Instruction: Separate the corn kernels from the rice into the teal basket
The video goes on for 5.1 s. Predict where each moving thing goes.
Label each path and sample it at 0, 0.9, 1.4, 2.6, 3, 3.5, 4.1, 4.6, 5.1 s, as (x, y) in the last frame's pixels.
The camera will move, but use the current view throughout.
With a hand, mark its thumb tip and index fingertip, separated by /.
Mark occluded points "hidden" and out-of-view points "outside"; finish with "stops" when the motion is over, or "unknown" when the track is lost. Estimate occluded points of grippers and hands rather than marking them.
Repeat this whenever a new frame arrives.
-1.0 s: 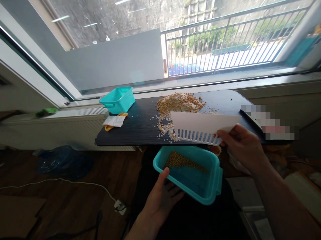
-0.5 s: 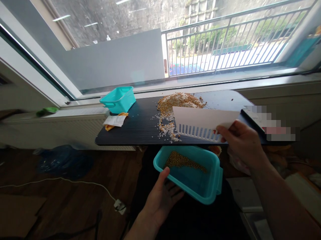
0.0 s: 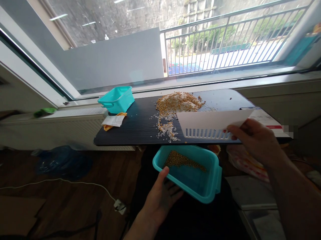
white slotted plastic scraper: (212, 125) (186, 119) (191, 118) (189, 124) (197, 125) (197, 127) (191, 120) (196, 119) (207, 130)
right hand: (223, 126)/(228, 126) (199, 121)/(200, 118) (203, 120)/(204, 117) (203, 125)/(205, 123) (210, 127)/(213, 126) (210, 129)/(213, 129) (204, 122)/(205, 119) (209, 120)/(211, 119) (219, 130)/(222, 127)

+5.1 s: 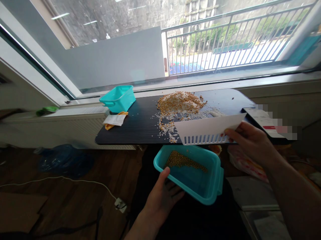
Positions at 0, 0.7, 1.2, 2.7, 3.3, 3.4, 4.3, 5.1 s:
white slotted plastic scraper: (209, 129) (200, 123) (200, 121) (196, 118) (195, 122) (194, 124) (192, 122) (190, 126)
right hand: (221, 130)/(224, 127) (212, 125)/(214, 124) (210, 124)/(213, 123) (211, 119)/(211, 116) (211, 123)/(211, 120) (210, 124)/(210, 121) (204, 125)/(206, 124) (204, 128)/(204, 125)

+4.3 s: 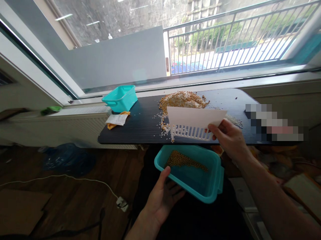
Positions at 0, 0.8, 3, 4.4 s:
white slotted plastic scraper: (195, 123) (193, 126) (220, 129) (228, 119)
right hand: (206, 125)/(209, 125) (206, 128)/(207, 126) (232, 138)/(234, 138) (237, 126)/(245, 131)

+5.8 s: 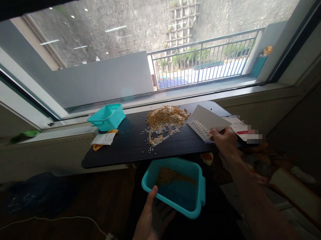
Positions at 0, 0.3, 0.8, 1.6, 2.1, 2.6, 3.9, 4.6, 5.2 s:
white slotted plastic scraper: (206, 123) (214, 123) (199, 122) (154, 125) (154, 131) (159, 136) (155, 136) (160, 138) (156, 140)
teal basket with corn kernels: (174, 186) (175, 187) (177, 186) (174, 185) (173, 184) (174, 184) (158, 182) stops
left hand: (155, 184)/(164, 186) (157, 185)/(165, 188) (157, 182)/(166, 184) (154, 182)/(164, 184) (153, 182)/(164, 184) (154, 180)/(165, 183) (139, 184)/(149, 184) stops
right hand: (211, 127)/(216, 129) (222, 130)/(227, 130) (210, 126)/(212, 128) (166, 124)/(166, 124) (166, 130)/(167, 129) (172, 134)/(172, 133) (166, 137)/(167, 137) (172, 140)/(173, 140) (167, 142)/(168, 142)

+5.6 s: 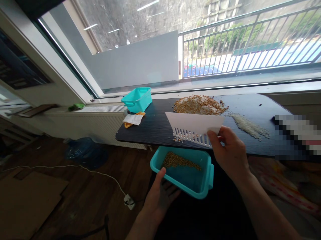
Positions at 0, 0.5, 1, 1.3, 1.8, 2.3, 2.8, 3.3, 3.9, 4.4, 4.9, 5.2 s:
white slotted plastic scraper: (195, 129) (200, 129) (202, 131) (197, 133) (207, 128) (222, 125) (219, 129) (221, 130) (212, 132) (226, 124) stops
teal basket with corn kernels: (182, 171) (183, 171) (183, 171) (183, 171) (183, 172) (189, 175) (194, 178) stops
left hand: (164, 166)/(172, 170) (164, 166)/(172, 170) (165, 167)/(172, 170) (165, 167)/(172, 170) (165, 167)/(173, 170) (170, 170)/(178, 172) (174, 170)/(181, 174) stops
right hand: (210, 132)/(210, 134) (215, 133)/(217, 133) (219, 136)/(220, 135) (213, 135)/(214, 136) (223, 132)/(223, 131) (239, 129)/(239, 128) (237, 132)/(236, 129) (238, 133)/(238, 133) (230, 136)/(230, 134) (242, 127)/(243, 126) unknown

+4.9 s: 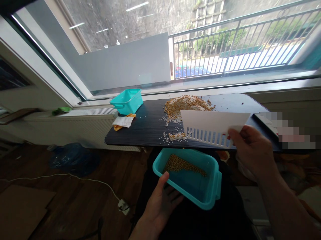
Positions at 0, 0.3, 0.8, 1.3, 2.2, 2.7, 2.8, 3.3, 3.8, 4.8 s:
white slotted plastic scraper: (212, 123) (212, 123) (205, 126) (208, 126) (209, 133) (201, 130) (198, 131) (212, 121) (202, 124) (206, 131)

